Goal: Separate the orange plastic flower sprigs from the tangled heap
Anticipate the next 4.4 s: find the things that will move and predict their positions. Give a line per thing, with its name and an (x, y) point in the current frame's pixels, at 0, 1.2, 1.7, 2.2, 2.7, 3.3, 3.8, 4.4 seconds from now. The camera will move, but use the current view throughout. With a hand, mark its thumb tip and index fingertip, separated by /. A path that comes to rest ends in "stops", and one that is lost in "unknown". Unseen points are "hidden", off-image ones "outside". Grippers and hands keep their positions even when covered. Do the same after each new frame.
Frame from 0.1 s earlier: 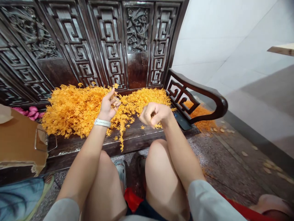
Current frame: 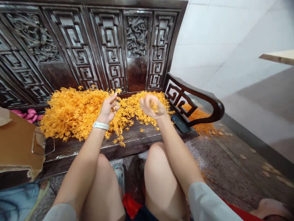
orange plastic flower sprig: (117, 109) (127, 119) (122, 125) (124, 106) (122, 92) (125, 101) (128, 107) (134, 110)
left hand: (118, 92)/(116, 99) (137, 113)/(133, 113) (119, 101)/(116, 107) (122, 95)/(122, 94) (125, 96)/(126, 96) (125, 97)/(123, 99) (129, 103)/(125, 105) (137, 104)/(135, 103)
right hand: (149, 100)/(146, 106) (130, 92)/(136, 106) (149, 116)/(151, 119) (132, 98)/(130, 105) (124, 102)/(127, 104) (139, 90)/(134, 99) (131, 93)/(130, 102) (132, 96)/(137, 105)

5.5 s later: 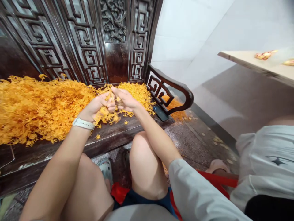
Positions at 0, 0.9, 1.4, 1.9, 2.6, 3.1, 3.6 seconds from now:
orange plastic flower sprig: (110, 103) (100, 98) (100, 86) (104, 89) (111, 88) (112, 85) (108, 87)
left hand: (113, 106)/(110, 101) (95, 88)/(96, 87) (97, 84)/(97, 84) (99, 88)/(100, 89) (118, 91)/(116, 93) (118, 94)/(117, 94) (115, 87)/(115, 94)
right hand: (109, 86)/(112, 98) (133, 95)/(130, 96) (113, 88)/(111, 97) (111, 95)/(113, 95) (118, 86)/(118, 91) (114, 80)/(114, 89) (112, 78)/(113, 86)

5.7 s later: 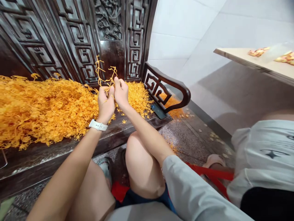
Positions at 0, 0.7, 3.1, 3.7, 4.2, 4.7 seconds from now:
orange plastic flower sprig: (108, 79) (117, 78) (109, 76) (104, 81) (104, 82) (78, 76)
right hand: (112, 73)/(117, 87) (111, 72)/(113, 83) (107, 74)/(106, 84) (102, 71)/(104, 84) (100, 72)/(105, 86) (102, 107)/(114, 107)

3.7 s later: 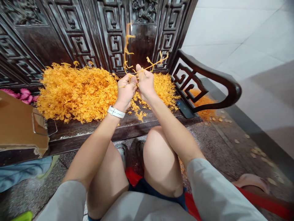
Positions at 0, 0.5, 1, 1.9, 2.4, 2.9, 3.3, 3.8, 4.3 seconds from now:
orange plastic flower sprig: (136, 71) (135, 72) (112, 65) (126, 72) (130, 72) (127, 72) (106, 78) (113, 76) (129, 68)
left hand: (138, 73)/(135, 82) (135, 73)/(134, 80) (112, 60)/(114, 74) (128, 76)/(128, 77) (131, 75)/(131, 78) (126, 72)/(127, 74) (95, 72)/(101, 72) (94, 66)/(103, 71) (134, 77)/(129, 79)
right hand: (135, 60)/(134, 75) (134, 60)/(135, 76) (130, 98)/(141, 99) (125, 82)/(127, 77) (129, 75)/(132, 76) (129, 77)/(132, 81) (208, 65)/(181, 75) (115, 87)/(123, 91) (130, 67)/(130, 77)

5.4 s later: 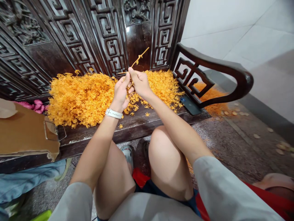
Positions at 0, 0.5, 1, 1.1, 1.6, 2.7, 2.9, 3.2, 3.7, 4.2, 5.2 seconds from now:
orange plastic flower sprig: (132, 69) (129, 72) (99, 74) (95, 76) (109, 73) (150, 72) (144, 72) (132, 74) (131, 79) (137, 78) (144, 84)
left hand: (128, 68)/(131, 78) (124, 74)/(127, 82) (92, 70)/(98, 75) (90, 70)/(95, 75) (108, 70)/(114, 69) (155, 96)/(152, 104) (146, 80)/(144, 81) (133, 74)/(129, 78) (132, 79)/(129, 79) (139, 79)/(137, 82) (139, 84)/(134, 87)
right hand: (125, 63)/(126, 78) (129, 61)/(130, 80) (132, 106)/(142, 105) (133, 82)/(136, 90) (135, 75)/(133, 81) (154, 59)/(150, 69) (146, 61)/(144, 72) (139, 59)/(135, 71) (134, 62)/(130, 73) (136, 64)/(139, 78) (145, 52)/(148, 72)

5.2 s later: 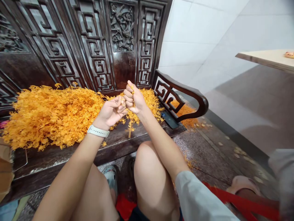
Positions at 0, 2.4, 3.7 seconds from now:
left hand: (124, 101)/(118, 104) (115, 103)/(115, 106) (109, 113)/(101, 106)
right hand: (129, 75)/(132, 90) (159, 154)/(161, 161) (116, 107)/(118, 110)

